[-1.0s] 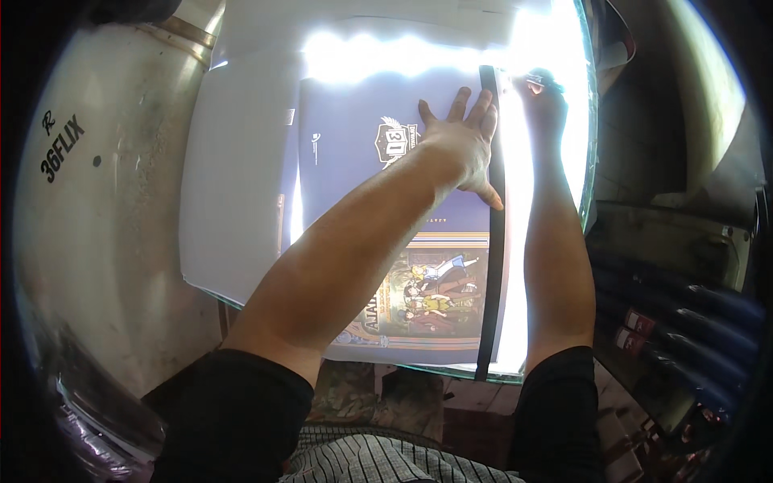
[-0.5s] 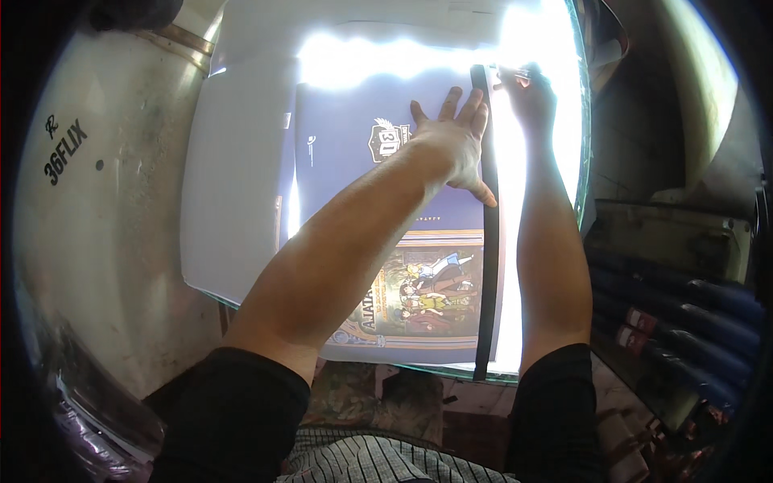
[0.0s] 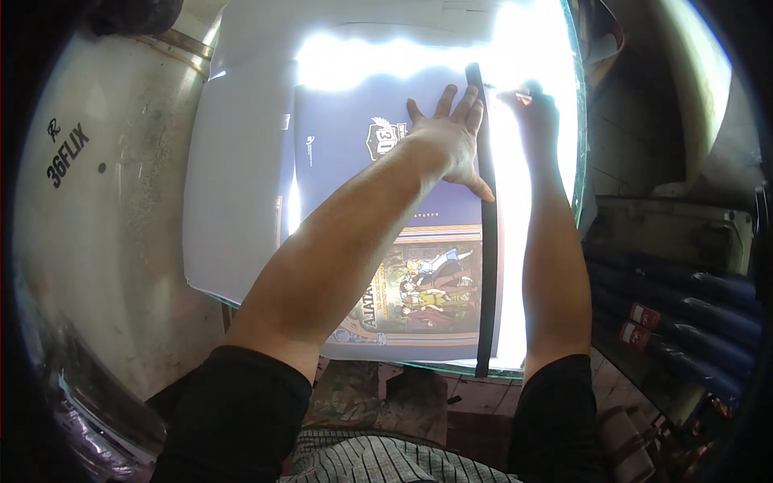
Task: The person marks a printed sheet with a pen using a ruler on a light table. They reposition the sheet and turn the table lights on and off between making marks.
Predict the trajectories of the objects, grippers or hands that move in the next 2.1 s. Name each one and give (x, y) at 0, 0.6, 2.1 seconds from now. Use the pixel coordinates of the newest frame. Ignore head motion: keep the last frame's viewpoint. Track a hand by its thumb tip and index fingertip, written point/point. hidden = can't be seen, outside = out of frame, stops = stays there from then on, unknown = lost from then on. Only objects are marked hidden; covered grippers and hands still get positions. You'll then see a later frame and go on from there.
marker pen: (522, 93) (511, 388) (540, 357)
left hand: (487, 199)/(476, 100) (483, 188)/(477, 85) (453, 231)/(419, 174)
right hand: (503, 85)/(510, 87) (498, 372)/(508, 371) (492, 349)/(549, 339)

